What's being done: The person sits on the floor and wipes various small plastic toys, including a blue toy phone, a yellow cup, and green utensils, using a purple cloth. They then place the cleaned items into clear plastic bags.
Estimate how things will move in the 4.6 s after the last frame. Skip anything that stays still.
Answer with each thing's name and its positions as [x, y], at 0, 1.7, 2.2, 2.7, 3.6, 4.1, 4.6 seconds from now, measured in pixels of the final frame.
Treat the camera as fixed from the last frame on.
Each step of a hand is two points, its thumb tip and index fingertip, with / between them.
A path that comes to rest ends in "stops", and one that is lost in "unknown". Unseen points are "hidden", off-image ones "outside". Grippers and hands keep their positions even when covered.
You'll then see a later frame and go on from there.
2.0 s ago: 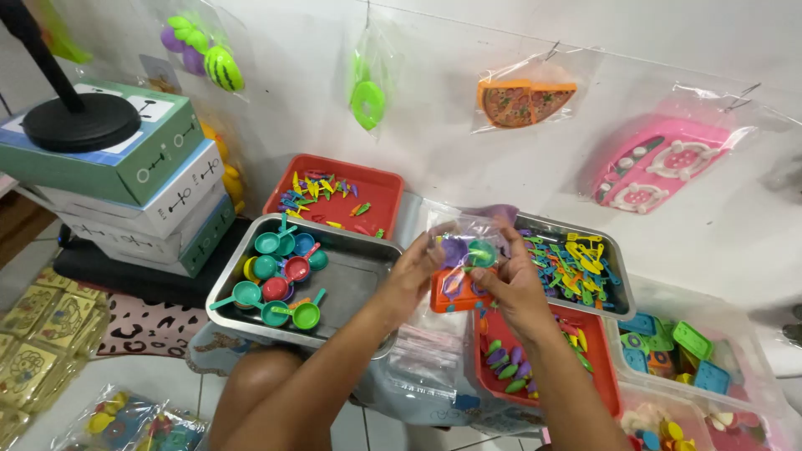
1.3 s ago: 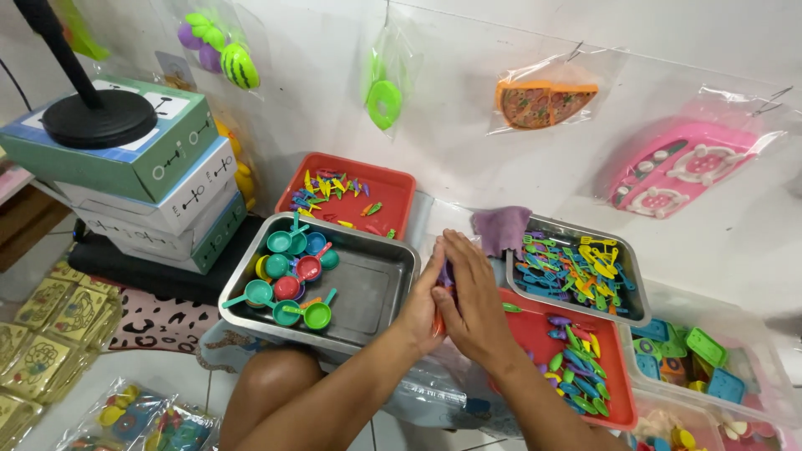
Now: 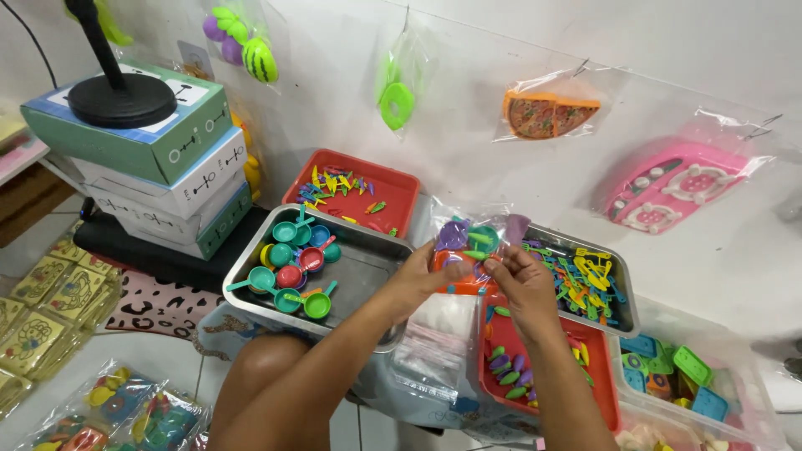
clear plastic bag of toys with orange stove: [466, 252] outside outside hidden hidden hidden hidden
left hand: [471, 267]/[469, 245] outside outside unknown

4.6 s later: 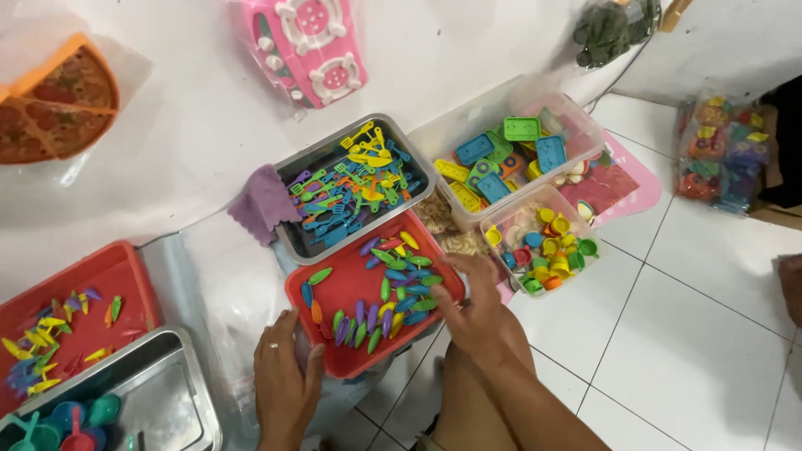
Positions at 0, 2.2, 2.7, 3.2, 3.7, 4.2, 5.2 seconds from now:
blue toy stove (phone-like): [493, 188] hidden [319, 367] outside outside [173, 409] hidden
purple cloth: [263, 203] [263, 203] [263, 203] [277, 200] [292, 182] [295, 292] [240, 335]
left hand: [319, 343]/[294, 309] [313, 346]/[301, 314] [307, 393]/[299, 366] [238, 449]/[247, 422] [219, 439]/[219, 401] [231, 390]/[191, 354] [150, 388]/[221, 331]
right hand: [435, 279]/[444, 257] [506, 156]/[504, 133] [373, 343]/[370, 329] [248, 241]/[260, 193] [276, 197]/[290, 192] [279, 336]/[274, 297] outside/[140, 426]

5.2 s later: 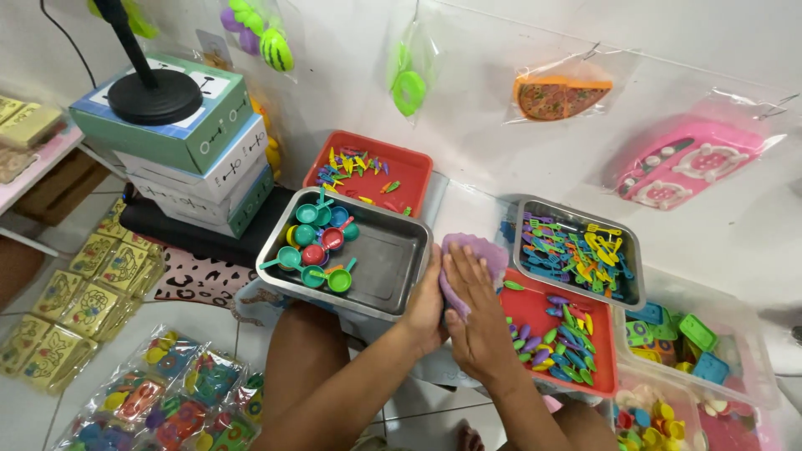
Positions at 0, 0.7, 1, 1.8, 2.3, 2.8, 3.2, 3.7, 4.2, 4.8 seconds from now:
blue toy stove (phone-like): hidden [441, 283] [429, 283] [433, 280] [451, 291] [436, 274] [427, 289] [467, 292] [468, 286] [441, 265]
purple cloth: [474, 266] [469, 281] [449, 306] [459, 282] [477, 265] [452, 286] [450, 277] [490, 278] [500, 274] [468, 272]
left hand: [434, 246]/[482, 254] [425, 251]/[476, 239] [405, 240]/[459, 224] [410, 245]/[447, 225] [431, 248]/[467, 237] [424, 253]/[460, 242] [415, 250]/[448, 234] [438, 269]/[461, 255] [456, 278]/[452, 268] [459, 277]/[455, 252]
right hand: [448, 308]/[442, 260] [450, 304]/[442, 255] [442, 314]/[435, 265] [462, 318]/[458, 275] [486, 305]/[477, 322] [460, 320]/[444, 296] [458, 316]/[447, 286] [489, 291]/[487, 286] [476, 302]/[491, 278] [465, 304]/[465, 272]

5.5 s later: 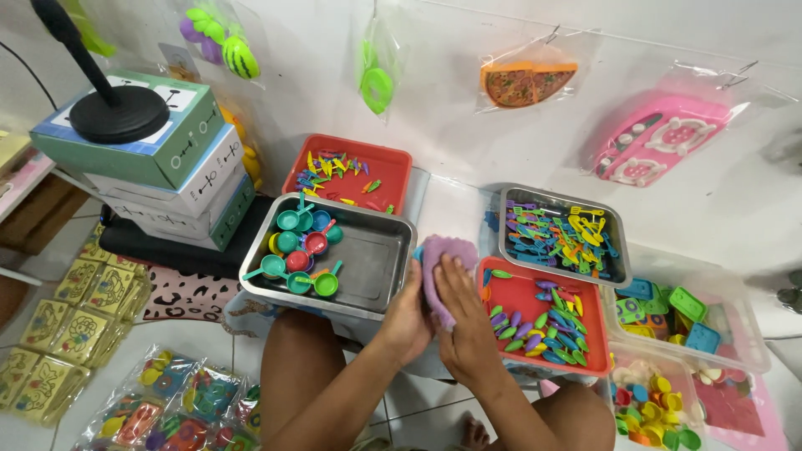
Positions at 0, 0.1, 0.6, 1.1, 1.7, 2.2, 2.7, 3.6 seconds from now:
blue toy stove (phone-like): [419, 256] [428, 262] [441, 251] [462, 237] [453, 236] [444, 236] stops
purple cloth: [447, 272] [458, 264] [457, 294] [556, 328] [525, 338] [498, 330] [438, 320] [424, 302]
left hand: [413, 262]/[455, 258] [423, 271]/[451, 256] [418, 254]/[444, 241] [464, 232]/[459, 211] [452, 229]/[452, 220] [487, 326]/[489, 317] [428, 315]/[430, 306] [416, 299]/[413, 290]
right hand: [436, 309]/[438, 269] [440, 301]/[450, 255] [447, 330]/[438, 289] [589, 333]/[579, 323] [554, 337]/[548, 326] [503, 313]/[508, 318] [652, 377]/[655, 374] [628, 401]/[635, 377]

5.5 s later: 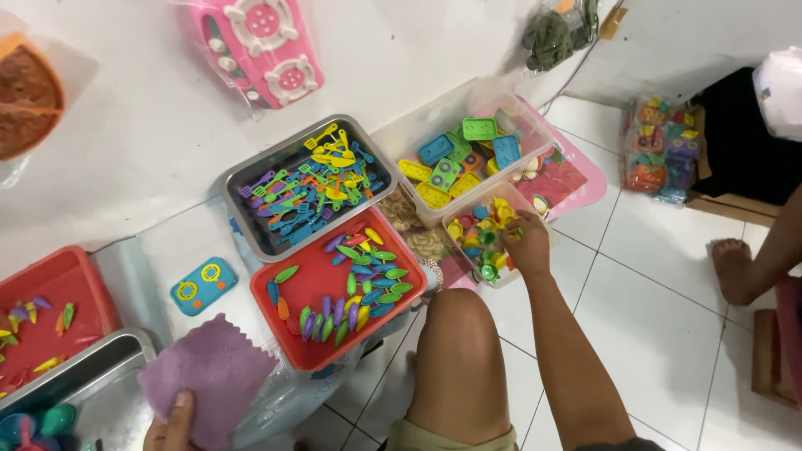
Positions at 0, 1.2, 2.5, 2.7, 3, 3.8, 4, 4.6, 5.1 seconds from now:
purple cloth: [208, 376] [191, 422] [236, 393] [255, 384] [263, 384] [230, 426] [236, 423] [246, 407] [232, 392]
yellow toy cup: hidden [229, 370] [263, 359] [241, 383] [235, 390] [238, 408] [240, 405] [238, 401] [245, 375]
left hand: [189, 393]/[193, 373] [187, 450]/[195, 405] [197, 409]/[231, 383] [229, 387]/[240, 356] [237, 386]/[261, 342] [204, 424]/[250, 388] [221, 426]/[243, 385] [218, 396]/[255, 418] [224, 390]/[235, 380]
right hand: [502, 231]/[507, 227] [232, 392]/[212, 352] [269, 379]/[253, 331] [242, 404]/[235, 373] [245, 413]/[212, 377] [241, 421]/[213, 400] [247, 415]/[217, 393] [249, 415]/[205, 390] [259, 381]/[211, 366]

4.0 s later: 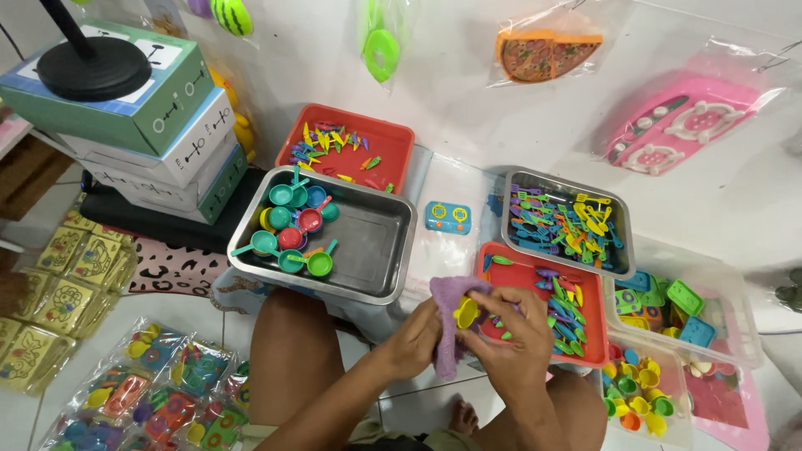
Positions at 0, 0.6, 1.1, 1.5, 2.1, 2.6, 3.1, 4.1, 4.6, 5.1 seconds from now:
purple cloth: [451, 319] [450, 316] [446, 299] [405, 279] [426, 226] [472, 192] [460, 187] [423, 166] stops
yellow toy cup: [466, 312] [466, 309] [465, 296] [465, 210] stops
green toy utensil: hidden hidden hidden hidden hidden hidden hidden hidden [536, 212] [566, 184]
left hand: [448, 312]/[471, 302] [445, 292]/[445, 327] [446, 292]/[452, 293] [368, 251]/[407, 250] [421, 230]/[420, 228] [472, 184]/[469, 190] [456, 179]/[453, 189] [417, 158]/[423, 155] [426, 160]/[431, 161] [422, 159]/[431, 163]
right hand: [457, 322]/[476, 292] [459, 323]/[466, 283] [461, 308]/[468, 272] [460, 221]/[468, 197] [556, 236]/[560, 222] [555, 226]/[555, 213] [542, 221]/[545, 216] [543, 220]/[548, 217] [544, 223]/[546, 217] [578, 193]/[583, 186]

